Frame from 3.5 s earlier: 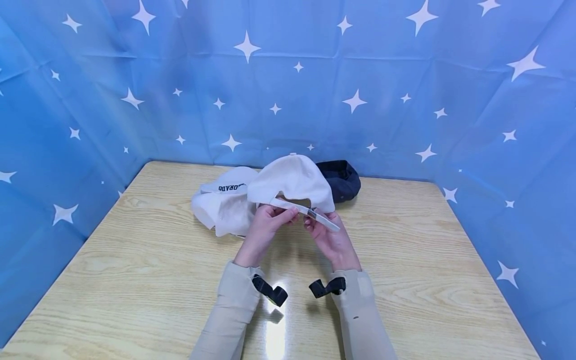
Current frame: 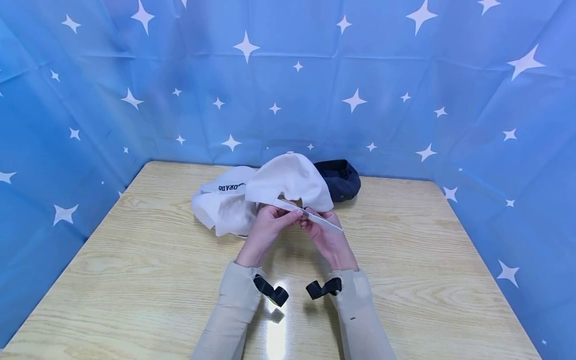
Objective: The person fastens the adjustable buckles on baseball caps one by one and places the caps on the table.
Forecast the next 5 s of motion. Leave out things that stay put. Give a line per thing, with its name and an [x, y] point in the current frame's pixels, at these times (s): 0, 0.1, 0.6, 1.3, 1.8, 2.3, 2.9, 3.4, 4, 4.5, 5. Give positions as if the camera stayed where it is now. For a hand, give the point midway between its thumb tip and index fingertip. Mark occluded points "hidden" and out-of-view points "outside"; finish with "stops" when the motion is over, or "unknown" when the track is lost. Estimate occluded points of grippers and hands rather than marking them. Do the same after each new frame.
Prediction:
white baseball cap: [289, 181] [289, 181] [286, 180] [287, 180] [286, 181] [289, 182] [288, 189] [287, 204] [290, 212] [293, 214] [297, 217]
left hand: [307, 212] [307, 212] [304, 210] [304, 210] [297, 201] [282, 193] [271, 191] [272, 200] stops
right hand: [314, 210] [313, 211] [309, 215] [312, 209] [313, 209] [322, 201] [332, 196] [329, 203] [329, 215] [334, 212] [336, 209]

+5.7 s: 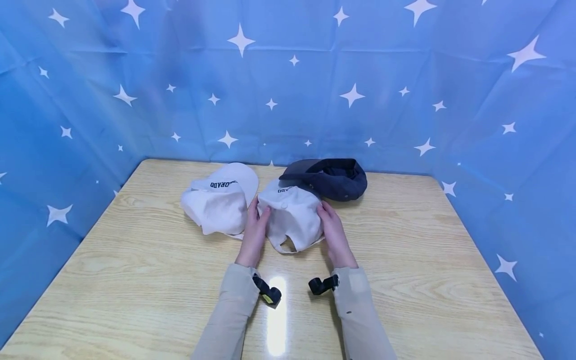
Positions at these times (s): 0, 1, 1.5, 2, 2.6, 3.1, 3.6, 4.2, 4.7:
navy baseball cap: [328, 179] [328, 179] [328, 179] [328, 179] [328, 179] [327, 177] [330, 184] [352, 172] [348, 193]
left hand: [269, 200] [250, 197] [320, 213] [358, 230] [349, 221] [341, 218] stops
right hand: [328, 203] [342, 200] [361, 203] [374, 207] [373, 194] [354, 197] [353, 200] [374, 195] [389, 190]

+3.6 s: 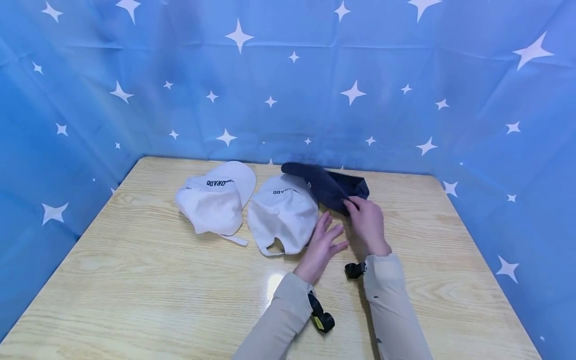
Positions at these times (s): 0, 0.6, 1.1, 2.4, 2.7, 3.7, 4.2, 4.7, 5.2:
navy baseball cap: [328, 187] [352, 175] [349, 197] [354, 196] [352, 193] [348, 191] [350, 187] [349, 181] [349, 178]
left hand: [341, 218] [343, 221] [341, 221] [340, 213] [338, 212] [365, 256] [359, 250] [362, 219] [358, 205]
right hand: [353, 200] [374, 195] [389, 191] [377, 209] [384, 205] [386, 209] [383, 208] [384, 206] [384, 202]

